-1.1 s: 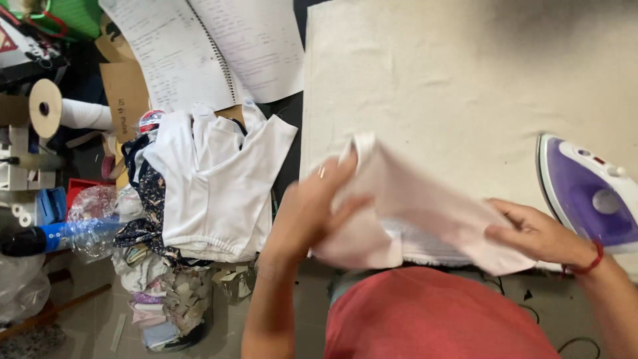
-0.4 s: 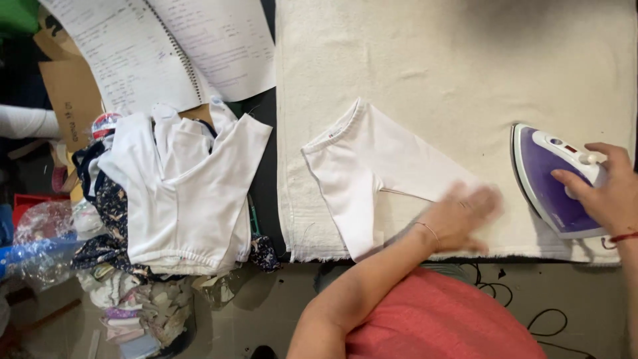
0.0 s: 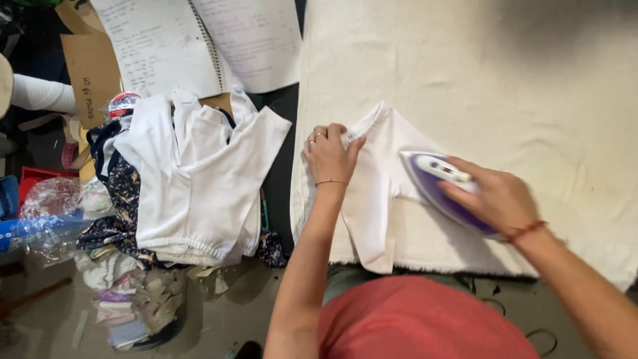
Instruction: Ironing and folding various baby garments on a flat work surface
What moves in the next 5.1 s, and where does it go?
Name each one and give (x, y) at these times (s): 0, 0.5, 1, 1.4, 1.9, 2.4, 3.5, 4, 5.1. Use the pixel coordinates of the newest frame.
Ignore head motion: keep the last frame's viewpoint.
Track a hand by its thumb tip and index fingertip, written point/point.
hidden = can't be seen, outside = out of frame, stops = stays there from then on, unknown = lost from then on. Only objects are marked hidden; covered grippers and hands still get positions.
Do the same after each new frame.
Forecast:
small white baby pants: (379, 175) (383, 170) (376, 169) (374, 174) (374, 177) (383, 174) (466, 188) (476, 166) (422, 144)
purple and white iron: (449, 191) (467, 198) (476, 208) (411, 171) (409, 159) (437, 150) (551, 161) stops
left hand: (366, 140)/(344, 134) (357, 136)/(339, 136) (354, 135)/(337, 137) (348, 133)/(339, 135) (349, 134)/(339, 136) (350, 137)/(340, 137) (447, 184)/(510, 189) (488, 183)/(520, 178) (355, 194)/(358, 202)
right hand: (447, 185)/(448, 160) (473, 197)/(477, 169) (485, 209)/(489, 181) (418, 170)/(418, 142) (413, 158)/(413, 132) (434, 140)/(443, 118) (494, 178)/(478, 145) (483, 158)/(456, 118) (458, 180)/(458, 171)

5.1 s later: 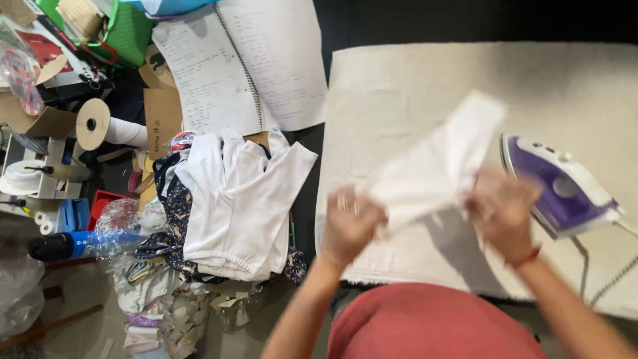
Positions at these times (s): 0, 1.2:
small white baby pants: (434, 170) (419, 206)
left hand: (377, 210)/(381, 217) (373, 253)/(357, 256)
right hand: (469, 202)/(468, 193) (389, 244)/(380, 217)

